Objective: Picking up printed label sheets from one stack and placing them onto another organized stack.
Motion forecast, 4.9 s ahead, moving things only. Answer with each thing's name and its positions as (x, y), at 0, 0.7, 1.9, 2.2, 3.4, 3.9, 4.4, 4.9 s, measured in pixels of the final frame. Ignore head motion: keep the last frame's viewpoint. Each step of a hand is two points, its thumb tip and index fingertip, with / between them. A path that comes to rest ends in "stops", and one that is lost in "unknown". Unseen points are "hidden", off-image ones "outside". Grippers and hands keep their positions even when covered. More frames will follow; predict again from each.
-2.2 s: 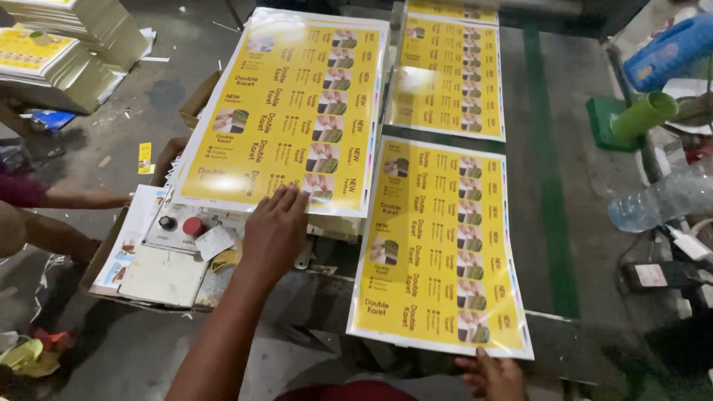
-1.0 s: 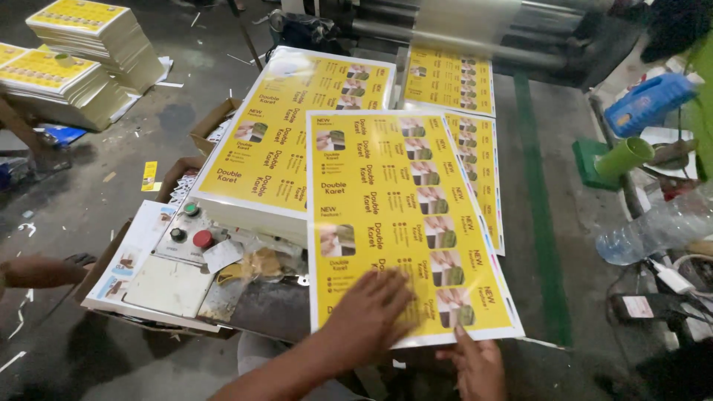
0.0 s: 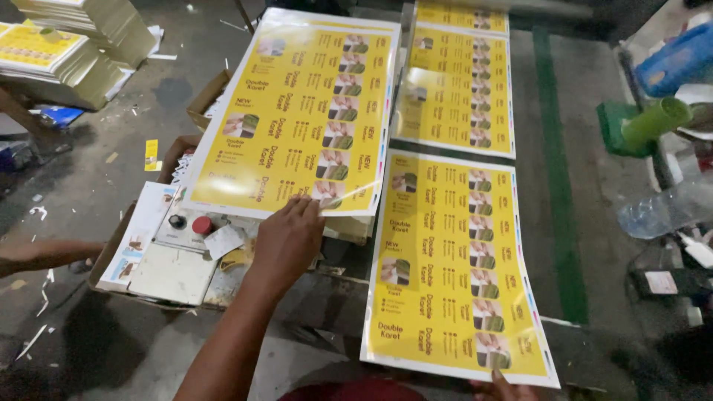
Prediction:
yellow printed label sheet: (455, 262) (452, 17) stops
yellow printed label sheet: (299, 114) (300, 110) (455, 265) (447, 262) (460, 20) stops
yellow printed label sheet: hidden hidden (296, 106) (294, 107) (289, 101) (373, 188) hidden hidden
yellow printed label sheet: hidden hidden hidden hidden hidden (229, 86) (229, 86) (288, 117)
left hand: (317, 219)/(313, 210) (312, 212)/(314, 195) (321, 212)/(316, 191) (315, 209)/(314, 197) (313, 206)/(310, 196) (425, 323)/(425, 292) (333, 226)/(315, 183) (320, 218)/(320, 210)
right hand: (496, 373)/(506, 353) (483, 304)/(483, 290) (495, 340)/(501, 322) (494, 344)/(501, 329) (701, 273)/(708, 237) (447, 298)/(443, 283) unknown

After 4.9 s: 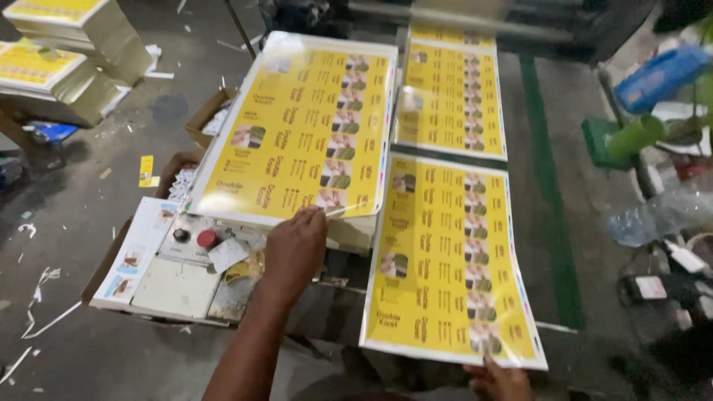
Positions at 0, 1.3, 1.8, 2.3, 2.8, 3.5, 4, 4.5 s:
yellow printed label sheet: (301, 128) (435, 238) (443, 256) (446, 262) (461, 95) stops
yellow printed label sheet: hidden (288, 114) (293, 114) (300, 125) (301, 122) (406, 217) (427, 239) (441, 254)
yellow printed label sheet: hidden hidden hidden hidden hidden (280, 112) (280, 112) (296, 120)
left hand: (322, 226)/(321, 218) (390, 272)/(387, 246) (320, 222)/(317, 200) (317, 225)/(316, 201) (319, 214)/(316, 213) (409, 301)/(406, 267) (330, 227)/(325, 198) (326, 221)/(327, 201)

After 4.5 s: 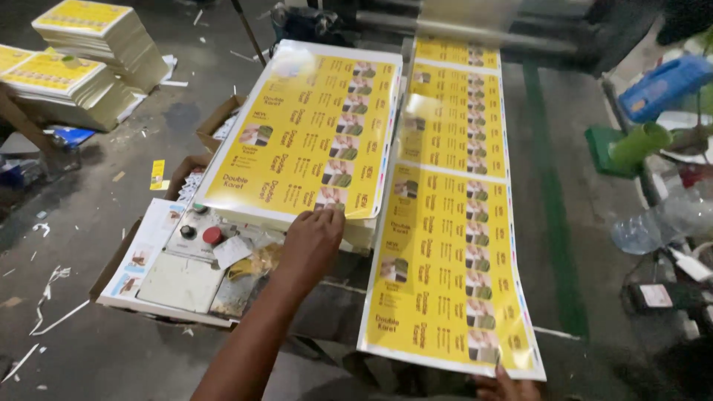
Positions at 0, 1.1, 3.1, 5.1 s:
yellow printed label sheet: (446, 265) (454, 198) stops
yellow printed label sheet: (310, 131) (311, 136) (454, 232) (456, 81)
yellow printed label sheet: hidden hidden (314, 136) (452, 272)
left hand: (334, 229)/(335, 210) (333, 227)/(335, 213) (324, 238)/(325, 219) (320, 227)/(320, 214)
right hand: (500, 371)/(508, 349) (450, 346)/(447, 331) (497, 321)/(490, 319) (509, 370)/(509, 356)

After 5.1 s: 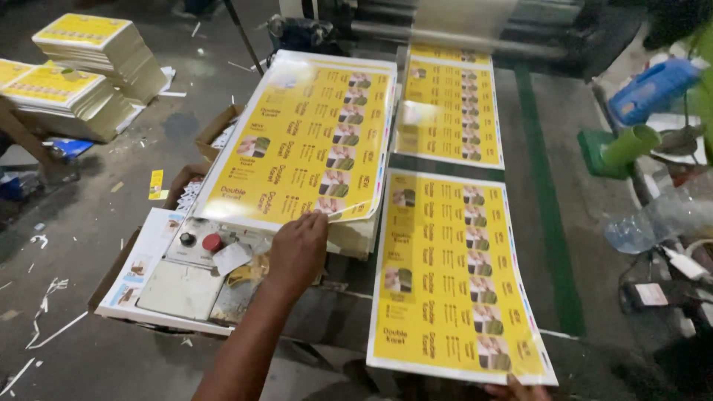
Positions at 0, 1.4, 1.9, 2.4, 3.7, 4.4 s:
yellow printed label sheet: (451, 273) (473, 129) stops
yellow printed label sheet: (305, 140) (410, 243) (430, 248) (443, 251) (451, 60) (451, 60)
yellow printed label sheet: hidden (287, 133) (303, 140) (303, 145) hidden (452, 280)
left hand: (322, 233)/(323, 220) (421, 333)/(418, 295) (337, 245)/(330, 214) (325, 244)/(326, 225) (341, 242)/(334, 215) (326, 237)/(326, 222)

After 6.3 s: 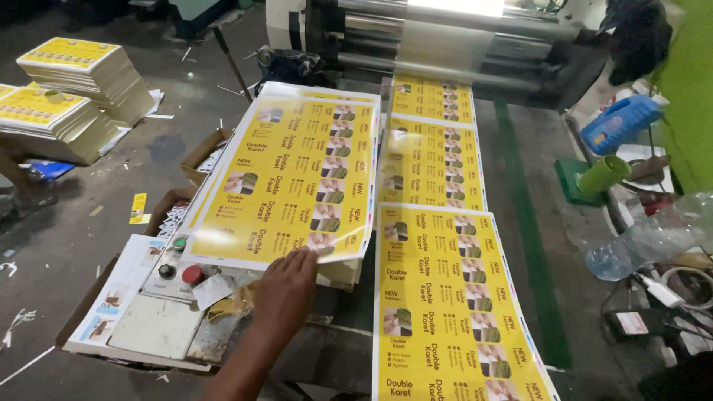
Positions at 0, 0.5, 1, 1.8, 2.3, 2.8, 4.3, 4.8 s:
yellow printed label sheet: hidden hidden (441, 264) (439, 101) stops
yellow printed label sheet: (292, 178) (304, 170) (308, 177) (403, 267) (431, 295) (446, 311) (447, 169) (447, 169)
yellow printed label sheet: hidden hidden hidden (286, 168) (286, 168) (313, 190) hidden hidden
yellow printed label sheet: hidden hidden hidden hidden hidden (328, 102) (328, 102) (298, 172)
left hand: (316, 270)/(314, 252) (323, 264)/(319, 251) (318, 271)/(317, 256) (409, 347)/(406, 316) (325, 275)/(311, 240) (330, 276)/(329, 259) (334, 266)/(327, 240) (321, 267)/(321, 252)

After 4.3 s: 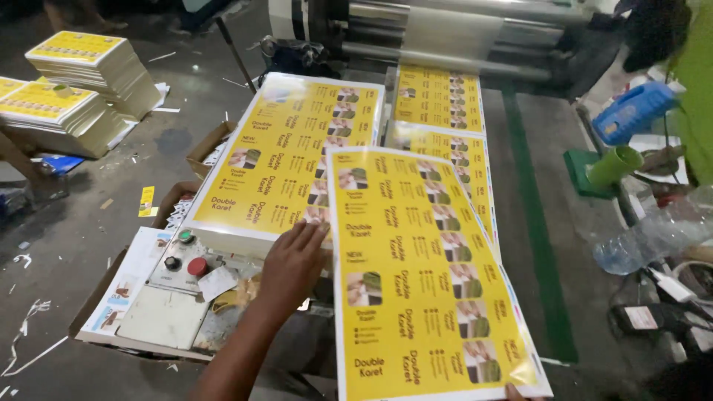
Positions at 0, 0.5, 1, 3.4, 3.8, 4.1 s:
yellow printed label sheet: hidden hidden (437, 290) (438, 133) stops
yellow printed label sheet: (290, 154) (296, 162) (294, 152) (440, 287) (441, 259) (442, 242)
left hand: (334, 256)/(326, 231) (321, 257)/(321, 242) (319, 249)/(318, 237) (313, 248)/(311, 233) (313, 248)/(313, 234) (314, 242)/(313, 240)

